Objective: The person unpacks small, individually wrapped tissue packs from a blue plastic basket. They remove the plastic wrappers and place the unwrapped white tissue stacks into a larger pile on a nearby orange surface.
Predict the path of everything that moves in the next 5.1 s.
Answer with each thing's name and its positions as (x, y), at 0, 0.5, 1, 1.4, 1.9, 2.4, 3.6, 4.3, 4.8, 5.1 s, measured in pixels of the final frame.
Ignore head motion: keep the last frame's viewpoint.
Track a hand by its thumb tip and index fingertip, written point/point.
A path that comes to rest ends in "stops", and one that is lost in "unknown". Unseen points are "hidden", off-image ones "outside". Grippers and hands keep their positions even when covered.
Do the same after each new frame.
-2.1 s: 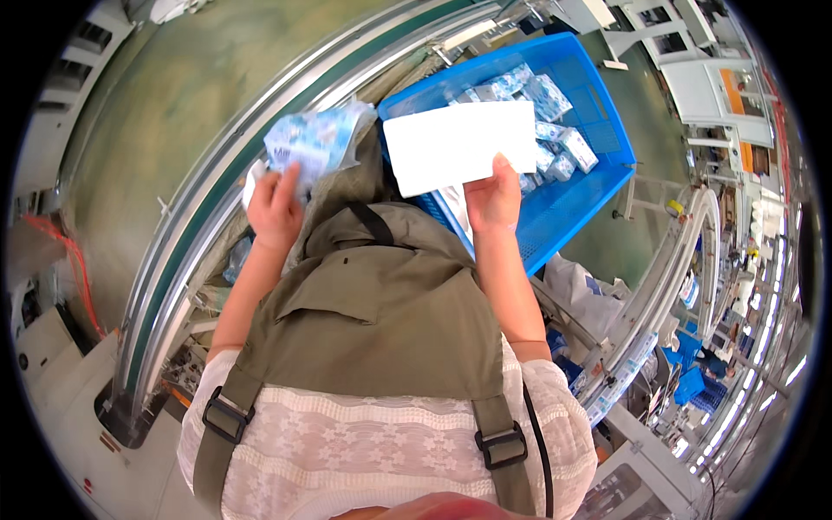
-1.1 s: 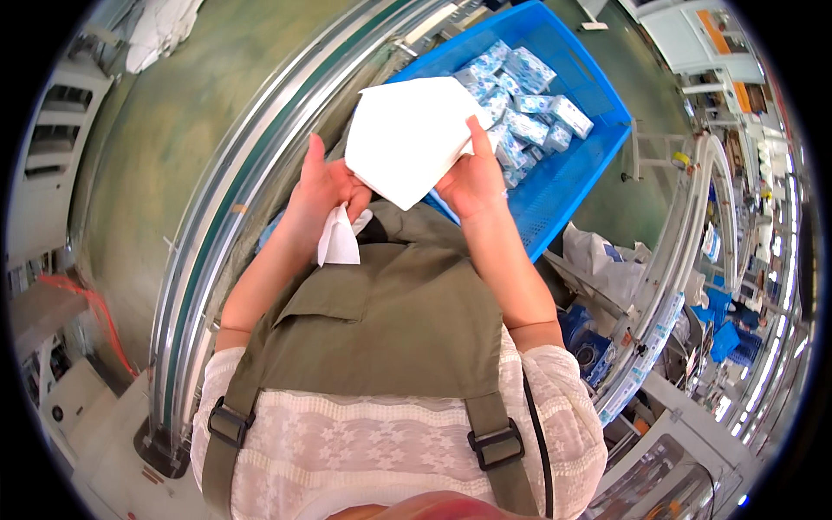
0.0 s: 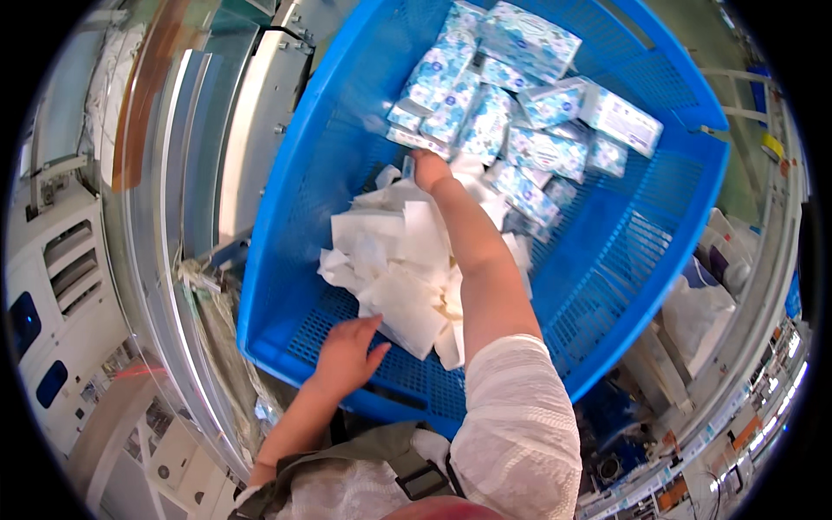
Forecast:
pack of white tissues: (411, 168) (422, 177) (369, 448) outside outside outside (284, 507) (257, 505) (244, 514) outside
blue floral plastic wrapper: hidden hidden hidden hidden hidden outside (290, 494) (238, 469) (285, 388) (270, 416)
left hand: (385, 349)/(378, 319) (373, 334)/(360, 307) (369, 468)/(334, 396) outside (341, 512)/(339, 514) (306, 487)/(267, 498) (281, 468)/(284, 473) (226, 455)/(223, 444) (309, 398)/(307, 383) (245, 423)/(248, 405)
right hand: (418, 165)/(416, 156) (429, 198)/(445, 173) (429, 445)/(468, 372) outside/(350, 515) outside (307, 511)/(344, 503) (305, 483)/(293, 464) (311, 475)/(302, 443) (342, 490)/(325, 440) outside/(297, 483)

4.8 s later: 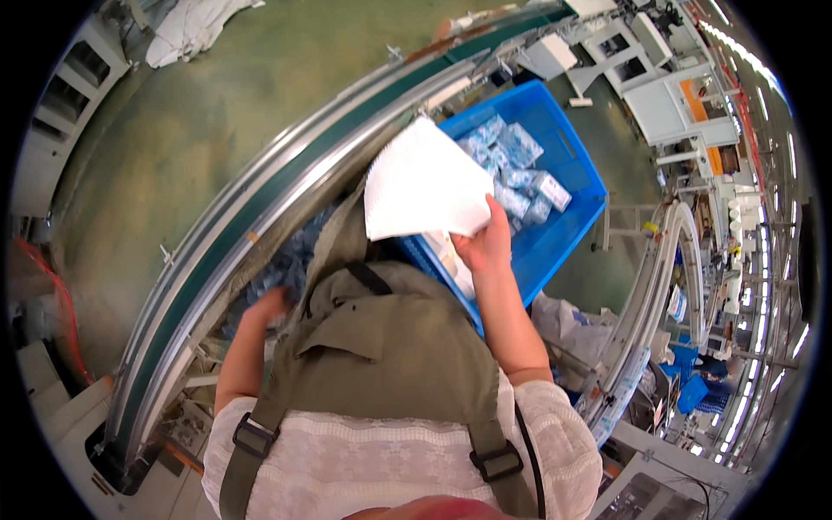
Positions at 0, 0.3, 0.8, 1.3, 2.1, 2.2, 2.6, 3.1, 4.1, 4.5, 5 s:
pack of white tissues: (424, 185) (423, 190) (419, 209) (498, 199) (453, 256) (453, 256) hidden hidden hidden hidden hidden
pack of white tissues: hidden hidden hidden hidden hidden (481, 223) (488, 193) (488, 242) (510, 262) (501, 273) (480, 269)
left hand: (288, 304)/(288, 293) (298, 232)/(307, 224) (294, 203)/(388, 208) (389, 202)/(406, 213) (404, 216)/(403, 204) (406, 216)/(406, 203) (461, 217)/(452, 180) (484, 213)/(495, 180) (517, 237)/(534, 216) (507, 232)/(514, 226) (450, 261)/(453, 257)
right hand: (488, 197)/(468, 189) (488, 199)/(463, 189) (479, 204)/(446, 189) (473, 225)/(500, 211) (468, 232)/(480, 215) (467, 233)/(482, 218) (476, 211)/(502, 198) (500, 220)/(513, 196) (543, 234)/(551, 209) (506, 230)/(527, 213) (512, 236)/(511, 227)

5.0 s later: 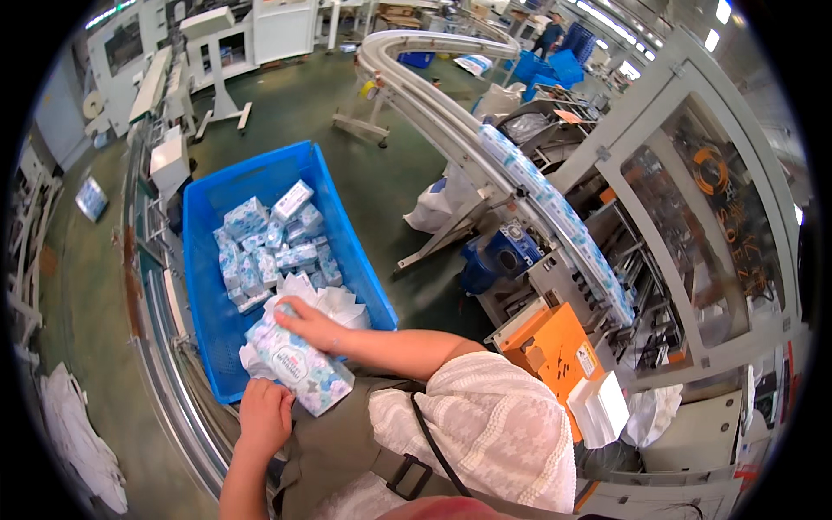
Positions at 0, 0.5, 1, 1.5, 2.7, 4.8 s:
pack of white tissues: (299, 361) (280, 370) (270, 370) (265, 335) (269, 377) (259, 392)
left hand: (281, 393)/(276, 392) (245, 351)/(234, 327) (249, 369)/(216, 347) (298, 399)/(294, 387) (238, 369)/(213, 342) (234, 417)/(228, 400)
right hand: (276, 322)/(276, 308) (255, 317)/(250, 316) (254, 321)/(246, 305) (263, 295)/(254, 270) (247, 342)/(240, 323) (253, 359)/(249, 345)

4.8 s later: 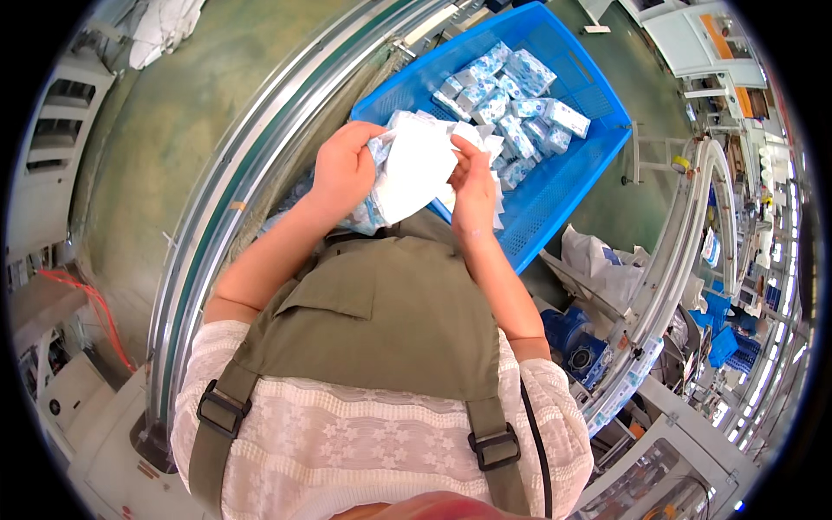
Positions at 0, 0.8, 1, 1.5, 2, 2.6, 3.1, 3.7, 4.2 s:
pack of white tissues: (411, 169) (452, 132) (458, 137) (463, 137) (450, 151) (447, 150) (423, 121) (475, 144) (477, 146)
blue floral plastic wrapper: (368, 198) (266, 226) (272, 257) (254, 248) (254, 248) hidden hidden hidden hidden
left hand: (362, 147)/(382, 133) (297, 236)/(301, 224) (288, 265)/(283, 250) (314, 178)/(331, 169) (342, 166)/(400, 137) (390, 157)/(396, 134) (375, 128)/(367, 94) (383, 222)/(401, 210) (380, 174)/(434, 145)
right hand: (454, 152)/(456, 136) (521, 135)/(497, 124) (506, 138)/(476, 120) (503, 137)/(470, 117) (523, 156)/(527, 137) (529, 159)/(517, 136) (534, 156)/(507, 144) (503, 144)/(495, 125) (509, 152)/(499, 126)

